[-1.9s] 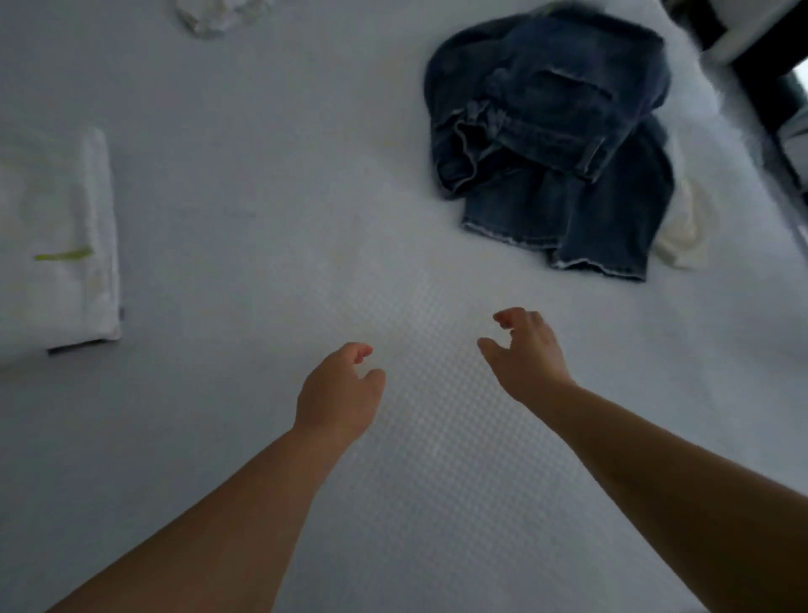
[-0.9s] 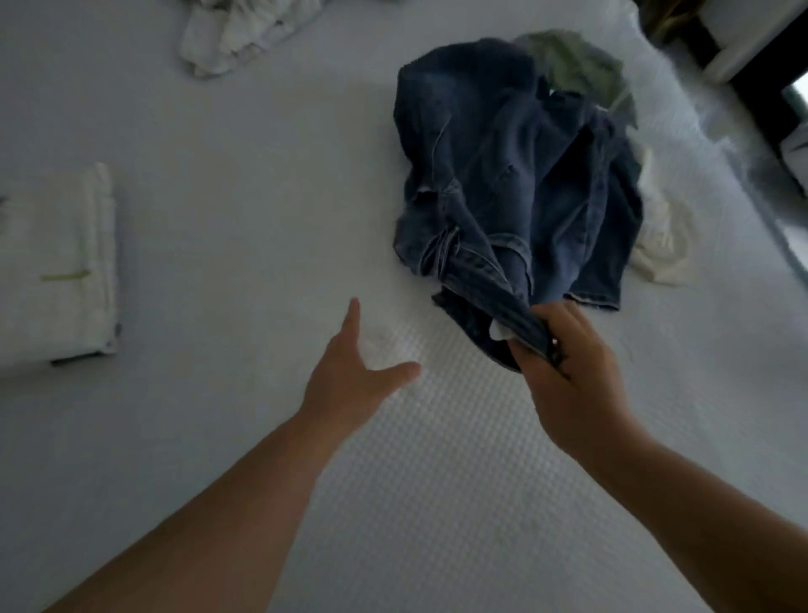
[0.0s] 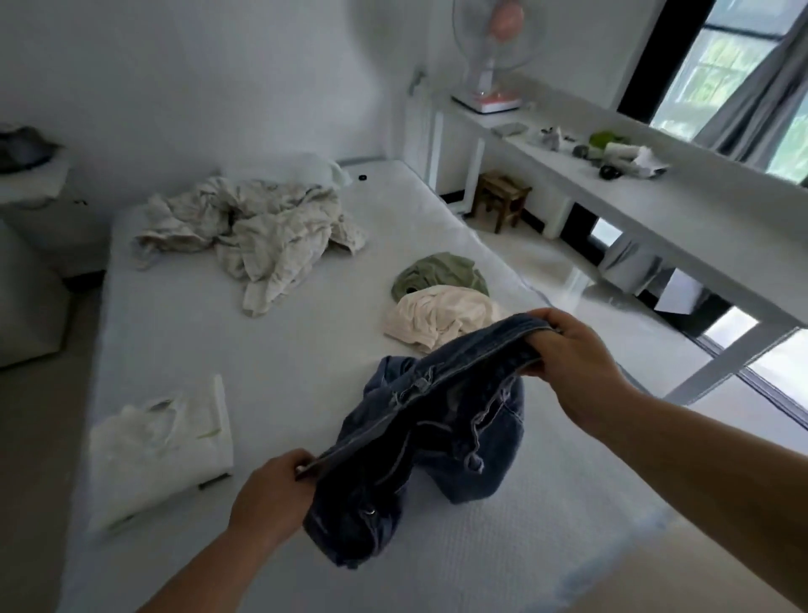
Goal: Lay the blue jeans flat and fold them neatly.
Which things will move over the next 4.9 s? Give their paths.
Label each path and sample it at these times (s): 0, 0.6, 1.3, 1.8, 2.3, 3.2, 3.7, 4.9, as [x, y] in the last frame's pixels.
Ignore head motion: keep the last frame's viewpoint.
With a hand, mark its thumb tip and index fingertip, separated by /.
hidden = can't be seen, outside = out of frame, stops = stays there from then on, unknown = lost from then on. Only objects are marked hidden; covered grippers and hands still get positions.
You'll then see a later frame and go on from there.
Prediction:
blue jeans: [423, 423] [457, 390] hidden hidden hidden [263, 580] [270, 536] [299, 532]
left hand: [320, 467]/[325, 483] [268, 276]/[274, 290] unknown
right hand: [520, 334]/[506, 325] [658, 265]/[637, 262] unknown

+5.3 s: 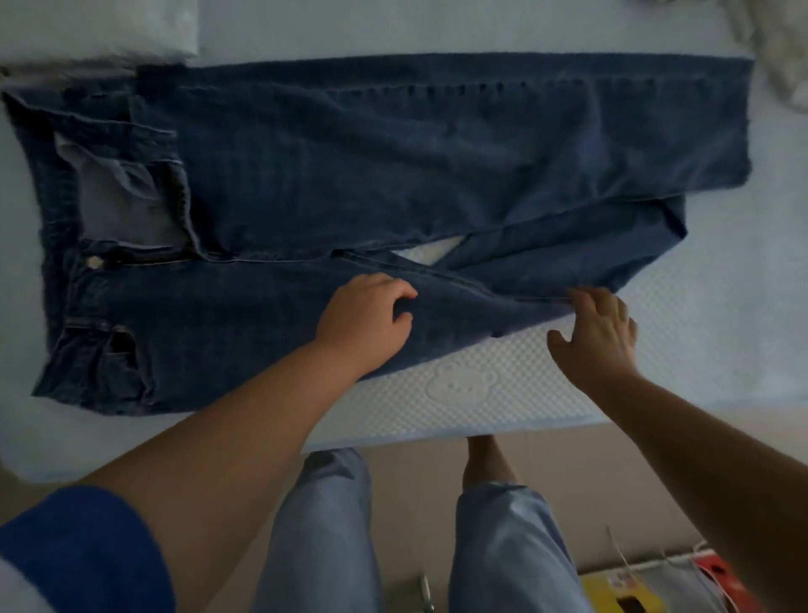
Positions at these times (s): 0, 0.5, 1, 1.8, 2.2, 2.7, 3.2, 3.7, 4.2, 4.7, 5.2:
blue jeans: [372, 227] [466, 211] [499, 182] [540, 205] [536, 210] [500, 219] [461, 227] [385, 246] [339, 257] [338, 246] [293, 248]
left hand: [409, 306]/[414, 285] [567, 323]/[539, 288] [663, 272]/[658, 276] [631, 251]/[622, 260] [632, 229]/[610, 228] [607, 243]/[578, 219] [326, 345]/[329, 353] [186, 371]/[192, 381] [122, 405]/[120, 430] [152, 283]/[134, 264] [102, 266]/[92, 260]
right hand: [550, 329]/[571, 285] [612, 288]/[608, 282] [717, 284]/[706, 280] [720, 327]/[748, 333] [747, 327]/[750, 322] [742, 336]/[737, 319] [492, 377]/[483, 343] [446, 358]/[443, 333] [402, 407]/[402, 395] [233, 275]/[235, 248] [128, 246]/[120, 232]

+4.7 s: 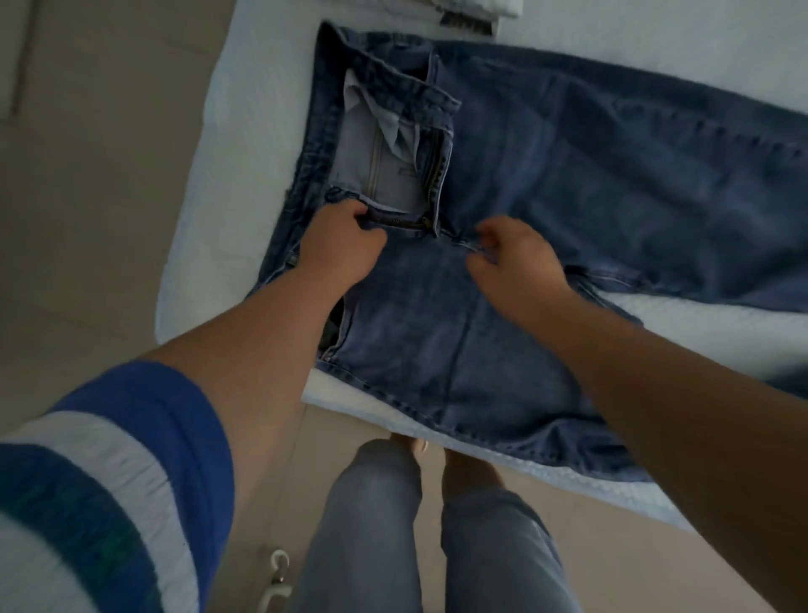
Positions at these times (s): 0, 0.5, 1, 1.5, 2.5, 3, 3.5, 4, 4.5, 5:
blue jeans: [568, 259] [529, 245] [490, 241] [543, 256] [550, 285] [556, 287] [574, 232] [613, 187] [649, 195] [609, 191]
left hand: [382, 227]/[364, 202] [341, 193]/[331, 184] [319, 153]/[308, 171] [310, 253]/[316, 255] [309, 329]/[298, 343] [292, 321]/[284, 325] [290, 196]/[300, 209] [369, 27]/[380, 51] [499, 108]/[493, 99] [646, 268]/[642, 251]
right hand: [472, 250]/[476, 224] [384, 185]/[378, 169] [339, 224]/[334, 192] [478, 390]/[477, 371] [505, 484]/[523, 437] [585, 447]/[577, 421] [790, 356]/[785, 323] [778, 112]/[779, 99] [771, 151]/[806, 125] [723, 383]/[789, 369]

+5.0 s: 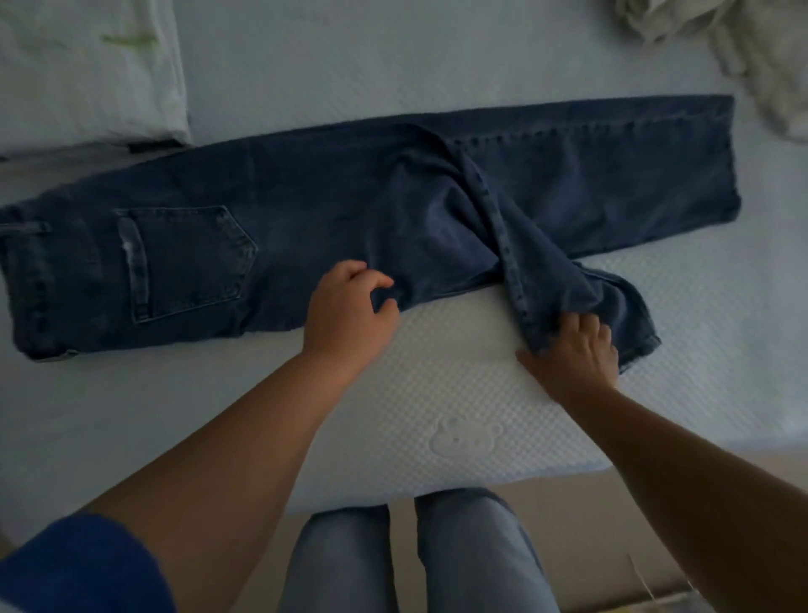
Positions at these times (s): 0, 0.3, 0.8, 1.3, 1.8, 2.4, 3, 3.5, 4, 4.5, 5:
blue jeans: [379, 215] [382, 220] [533, 169] [578, 202] [587, 209] [636, 292] [540, 248] [517, 255] [482, 250] [462, 247] [457, 245]
left hand: [386, 298]/[384, 280] [468, 305]/[478, 260] [746, 193]/[744, 185] [730, 71]/[727, 67] [692, 114]/[679, 120] [789, 210]/[783, 208] [656, 248]/[654, 206] [519, 189]/[513, 167] [436, 155]/[422, 149] [411, 292]/[415, 274] [362, 299]/[364, 278]
right hand: [519, 350]/[566, 313] [577, 318]/[565, 311] [778, 220]/[727, 222] [754, 168]/[744, 172] [708, 199]/[735, 218] [785, 297]/[797, 287] [738, 255]/[756, 219] [606, 245]/[614, 203] [542, 179]/[547, 168] [503, 343]/[503, 333] [442, 331]/[445, 326]

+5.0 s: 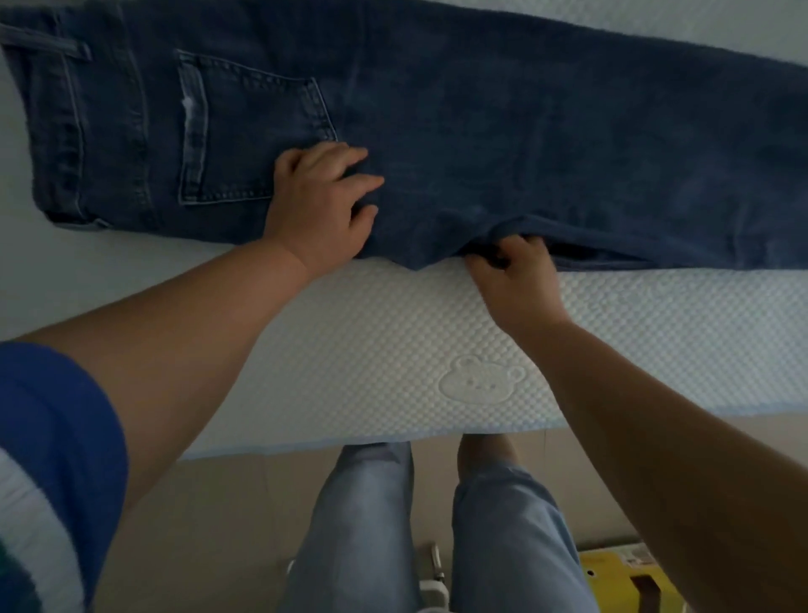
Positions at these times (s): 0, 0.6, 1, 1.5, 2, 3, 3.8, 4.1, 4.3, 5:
blue jeans: [492, 145] [477, 153] [441, 149] [404, 131] [340, 139] [388, 140] [393, 129] [378, 136] [370, 133] [481, 145]
left hand: [369, 206]/[372, 182] [398, 188]/[379, 132] [328, 214]/[297, 147] [149, 182]/[160, 212] [37, 148]/[49, 163] [305, 277]/[312, 233] [335, 192]/[300, 199] [215, 204]/[201, 209] [127, 176]/[131, 184] [353, 210]/[346, 146]
right hand: [466, 252]/[469, 248] [398, 344]/[388, 328] [393, 280]/[411, 213] [271, 165]/[282, 68] [225, 206]/[229, 98] [359, 246]/[355, 252] [362, 205]/[346, 171] [336, 260]/[331, 185] [336, 265]/[331, 187] [347, 268]/[343, 222]

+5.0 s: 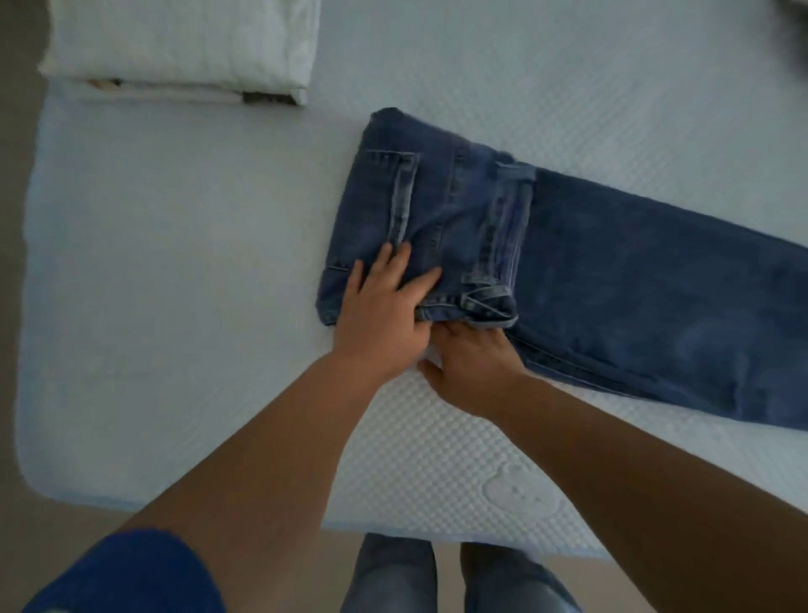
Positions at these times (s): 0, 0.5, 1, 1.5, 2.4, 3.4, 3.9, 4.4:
blue jeans: [562, 272] [597, 278] [598, 283] [636, 299] [556, 276] [541, 279] [547, 278] [572, 273]
left hand: [434, 305]/[440, 252] [477, 295]/[453, 286] [546, 306]/[526, 212] [546, 292]/[537, 230] [556, 270]/[540, 238] [546, 259]/[498, 174] [556, 226]/[540, 208] [517, 270]/[517, 247]
right hand: [417, 355]/[418, 311] [534, 392]/[536, 359] [539, 384]/[549, 344] [727, 408]/[717, 414] [644, 371]/[638, 351] [728, 332]/[737, 330] [725, 327]/[722, 327] [732, 278]/[752, 266]

